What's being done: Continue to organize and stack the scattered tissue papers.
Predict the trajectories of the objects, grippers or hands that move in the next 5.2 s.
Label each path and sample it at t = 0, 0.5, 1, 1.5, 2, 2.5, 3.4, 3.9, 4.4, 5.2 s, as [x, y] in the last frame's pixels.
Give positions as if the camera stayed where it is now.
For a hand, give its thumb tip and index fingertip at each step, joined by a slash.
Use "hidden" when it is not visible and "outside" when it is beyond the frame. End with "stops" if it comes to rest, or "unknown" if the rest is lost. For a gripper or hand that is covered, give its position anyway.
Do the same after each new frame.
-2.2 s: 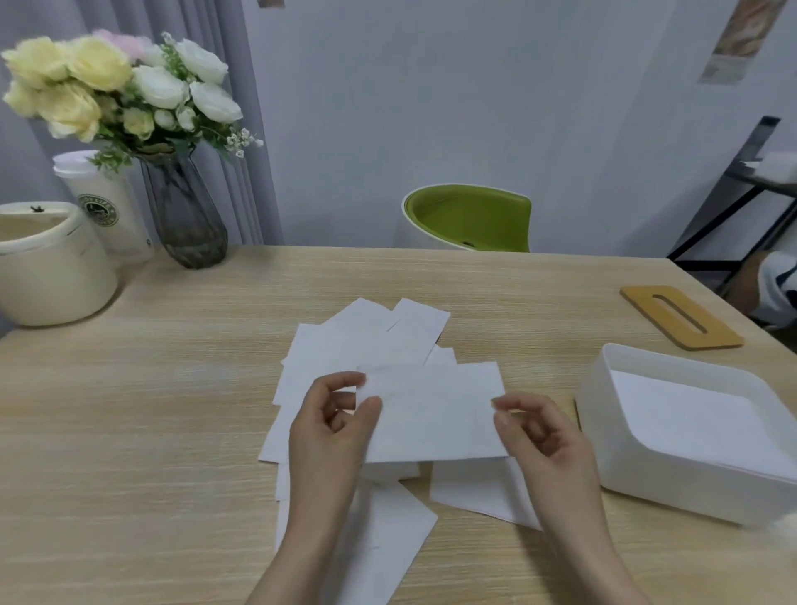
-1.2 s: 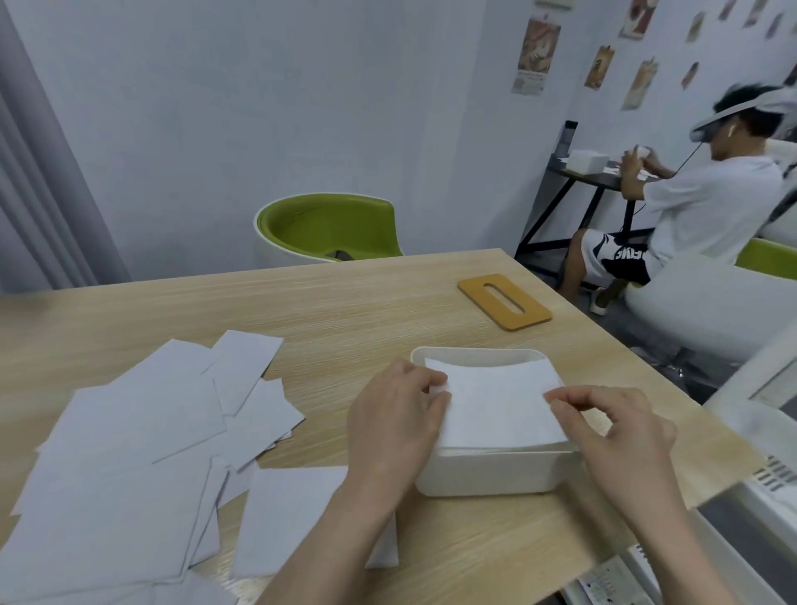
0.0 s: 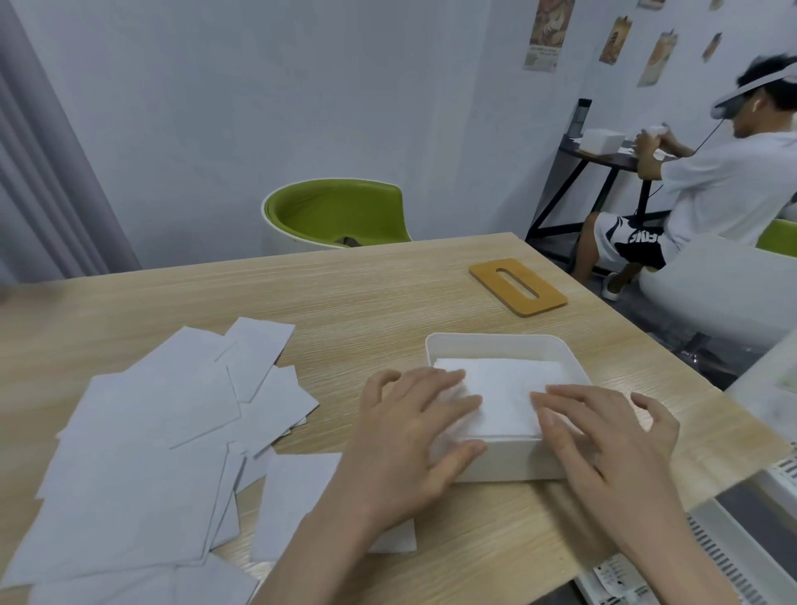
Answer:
white folded tissues: [303, 499] [303, 499] [326, 509] [320, 495] [203, 481] [115, 472] [121, 471] [175, 465] [177, 473] [176, 472]
white tissue sheet: hidden hidden hidden hidden hidden [227, 406] [246, 421] [282, 478] [306, 428] [188, 461]
left hand: [486, 440]/[479, 409] [240, 480]/[264, 449] [227, 495]/[244, 468] [217, 482]/[233, 453] [174, 469]/[185, 459] [88, 472]/[90, 453] [87, 471]/[91, 452] [142, 469]/[145, 442] [130, 473]/[144, 448] [132, 469]/[148, 445]
right hand: [548, 413]/[526, 405] [361, 476]/[344, 456] [317, 477]/[325, 433] [338, 452]/[338, 462] [239, 465]/[241, 447] [213, 415]/[220, 384] [274, 452]/[284, 458] [307, 483]/[307, 484] [336, 430]/[334, 432] [225, 459]/[221, 461]

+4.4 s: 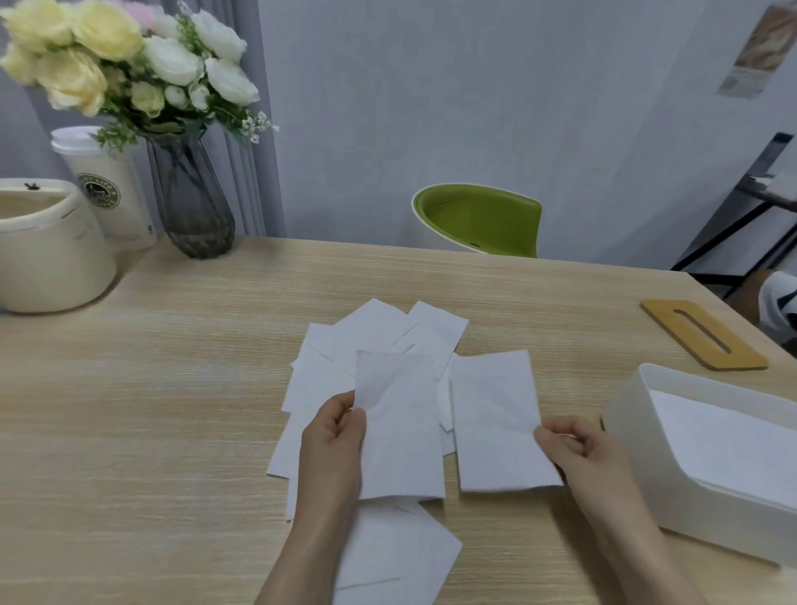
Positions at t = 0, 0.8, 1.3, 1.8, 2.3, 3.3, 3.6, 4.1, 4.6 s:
white folded tissues: [400, 425] [406, 425] [407, 425] [405, 428] [404, 430] [300, 413] [303, 413] [320, 418] [401, 438]
white tissue sheet: [501, 420] [411, 419] [408, 422] hidden hidden hidden hidden hidden hidden
white tissue sheet: hidden hidden hidden hidden hidden [365, 337] [370, 337] [435, 410] [493, 468]
left hand: [358, 413]/[375, 396] [362, 411]/[377, 394] [365, 414]/[379, 397] [362, 408]/[379, 394] [379, 406]/[388, 401] [269, 403]/[275, 395] [272, 403]/[279, 396] [290, 406]/[296, 396] [375, 417]/[378, 407]
right hand: [533, 432]/[530, 433] [444, 427]/[443, 427] [442, 429]/[440, 430] [429, 433]/[432, 409] [426, 436]/[412, 428] [349, 370]/[358, 356] [375, 360]/[373, 368] [496, 445]/[487, 439] [563, 472]/[529, 464]

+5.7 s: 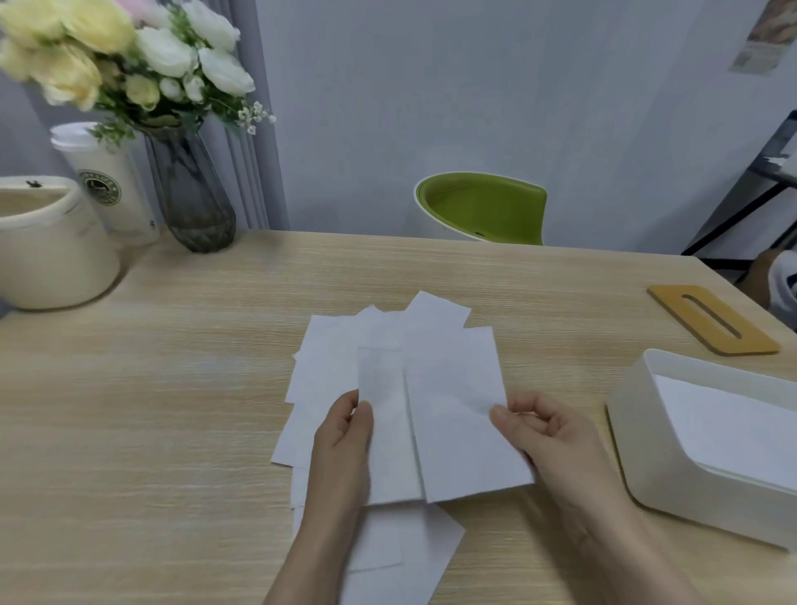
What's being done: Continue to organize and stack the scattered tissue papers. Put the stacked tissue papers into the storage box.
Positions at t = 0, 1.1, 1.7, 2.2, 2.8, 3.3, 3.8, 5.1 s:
white folded tissues: [390, 427] [408, 427] [423, 450] [430, 433] [449, 421] [479, 440] [481, 439] [669, 419]
white tissue sheet: [464, 412] [407, 425] hidden hidden hidden hidden hidden hidden
left hand: [367, 404]/[387, 396] [383, 408]/[385, 390] [395, 409]/[380, 380] [368, 416]/[359, 365] [402, 429]/[380, 368] [420, 425]/[404, 366] [444, 425]/[441, 396] [599, 389]/[613, 383]
right hand: [489, 412]/[492, 413] [432, 426]/[441, 417] [459, 438]/[437, 407] [496, 437]/[493, 404] [512, 450]/[536, 373] [528, 456]/[526, 413] [524, 472]/[523, 443] [786, 459]/[796, 449]

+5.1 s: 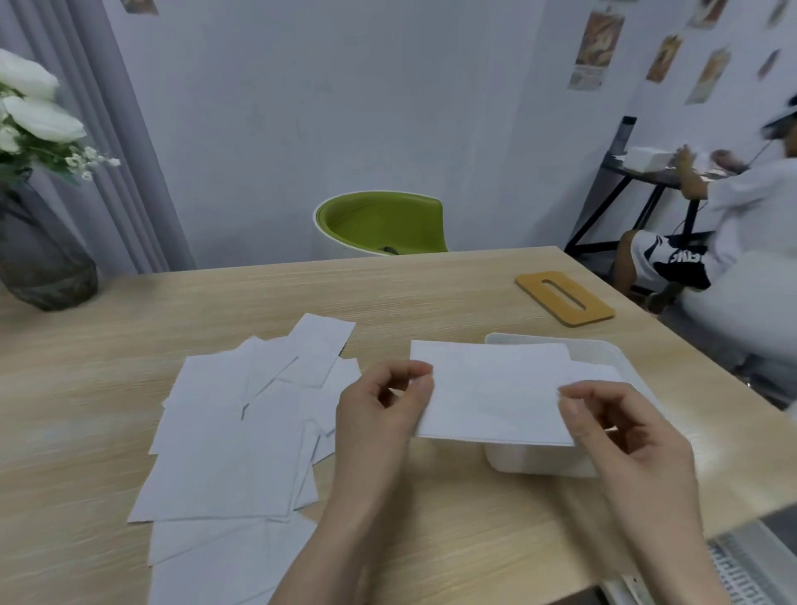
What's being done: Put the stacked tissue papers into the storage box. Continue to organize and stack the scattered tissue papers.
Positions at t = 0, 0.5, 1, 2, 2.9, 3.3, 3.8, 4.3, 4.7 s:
white folded tissues: [494, 392] [567, 391] [561, 396] [559, 387] [542, 383] stops
left hand: [427, 378]/[433, 371] [520, 365]/[528, 358] [523, 376]/[521, 380] [551, 431]/[551, 393] [177, 514]/[183, 483] [198, 524]/[206, 478] [208, 521]/[208, 474] [203, 523]/[206, 476] [199, 523]/[209, 475]
right hand: [561, 406]/[561, 397] [634, 393]/[629, 390] [630, 397]/[622, 401] [589, 409]/[572, 401] [331, 495]/[316, 483] [273, 456]/[275, 399] [259, 440]/[264, 407] [265, 452]/[278, 430] [259, 451]/[269, 438]

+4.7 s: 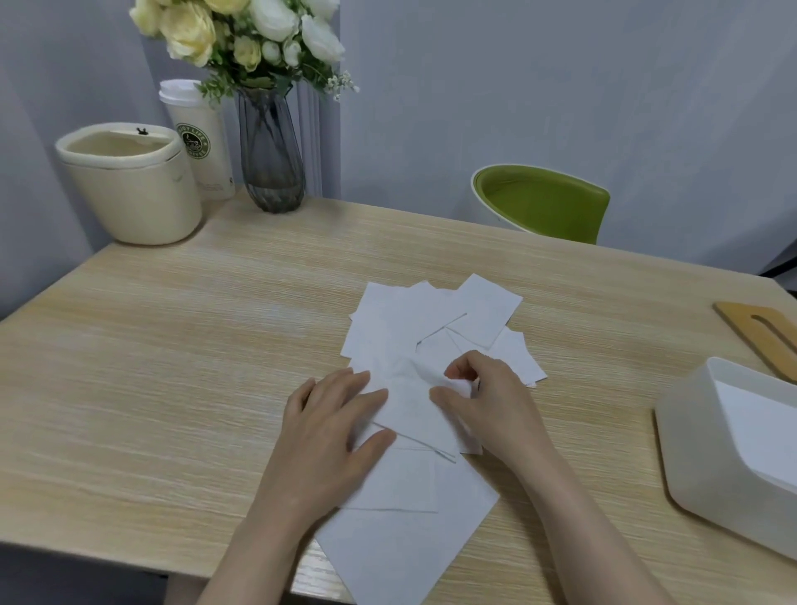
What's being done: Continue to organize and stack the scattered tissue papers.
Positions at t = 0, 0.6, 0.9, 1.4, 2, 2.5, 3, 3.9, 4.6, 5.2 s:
white folded tissues: [418, 399] [440, 378] [428, 381] [406, 376] [386, 378] [388, 379] [393, 391] [377, 386] [402, 393] [404, 394]
white tissue sheet: hidden hidden hidden hidden [445, 390] [447, 397] [476, 424] [444, 382] [404, 386] hidden
left hand: [391, 430]/[390, 392] [396, 372]/[379, 382] [403, 359]/[390, 389] [382, 360]/[382, 377] [360, 365]/[362, 351] [358, 365]/[358, 346] [361, 364]/[372, 351] [361, 362]/[375, 349] [363, 358]/[379, 347] [374, 360]/[379, 340]
right hand: [435, 387]/[446, 379] [488, 394]/[480, 378] [463, 406]/[463, 395] [430, 422]/[438, 439] [438, 391]/[456, 357] [450, 372]/[456, 387] [500, 417]/[505, 433] [477, 391]/[475, 395] [437, 396]/[437, 398] [428, 396]/[411, 384]

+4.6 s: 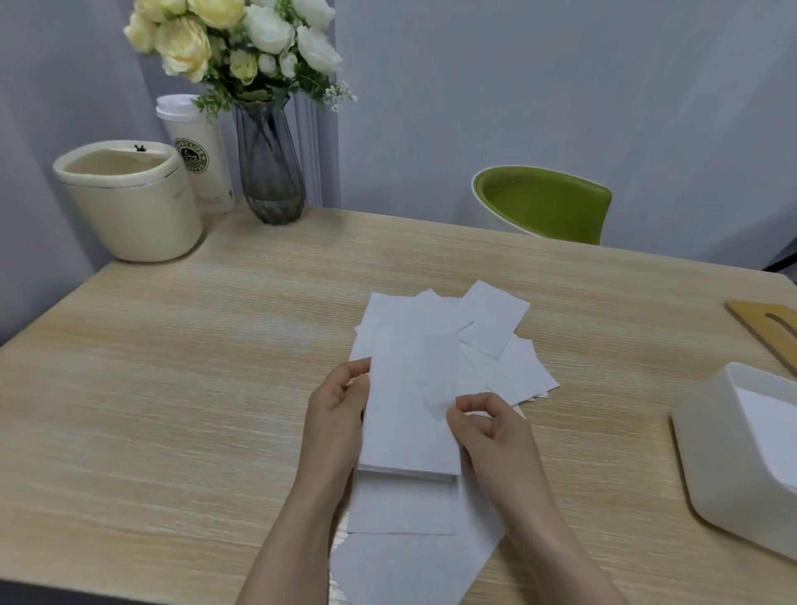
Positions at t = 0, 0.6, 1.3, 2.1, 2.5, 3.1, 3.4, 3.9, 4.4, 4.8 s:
white folded tissues: [411, 407] [413, 409] [372, 389] [377, 391] [398, 393] [416, 403] [403, 401] [422, 404] stops
white tissue sheet: hidden hidden [448, 431] [454, 428] [493, 408] [517, 401] [479, 384] [436, 392] [427, 397] [423, 399]
left hand: [370, 374]/[386, 362] [381, 375]/[386, 355] [339, 378]/[351, 369] [346, 378]/[357, 369] [372, 379]/[377, 361] [391, 393]/[395, 364] [384, 391]/[397, 364] [383, 388]/[400, 366] [394, 382]/[405, 364] [375, 367]/[405, 364]
right hand: [447, 410]/[448, 413] [438, 412]/[420, 400] [477, 428]/[480, 383] [449, 384]/[447, 385] [532, 393]/[526, 395] [562, 410]/[542, 405] [508, 415]/[500, 397] [471, 416]/[464, 403] [456, 418]/[446, 407] [450, 425]/[443, 413]

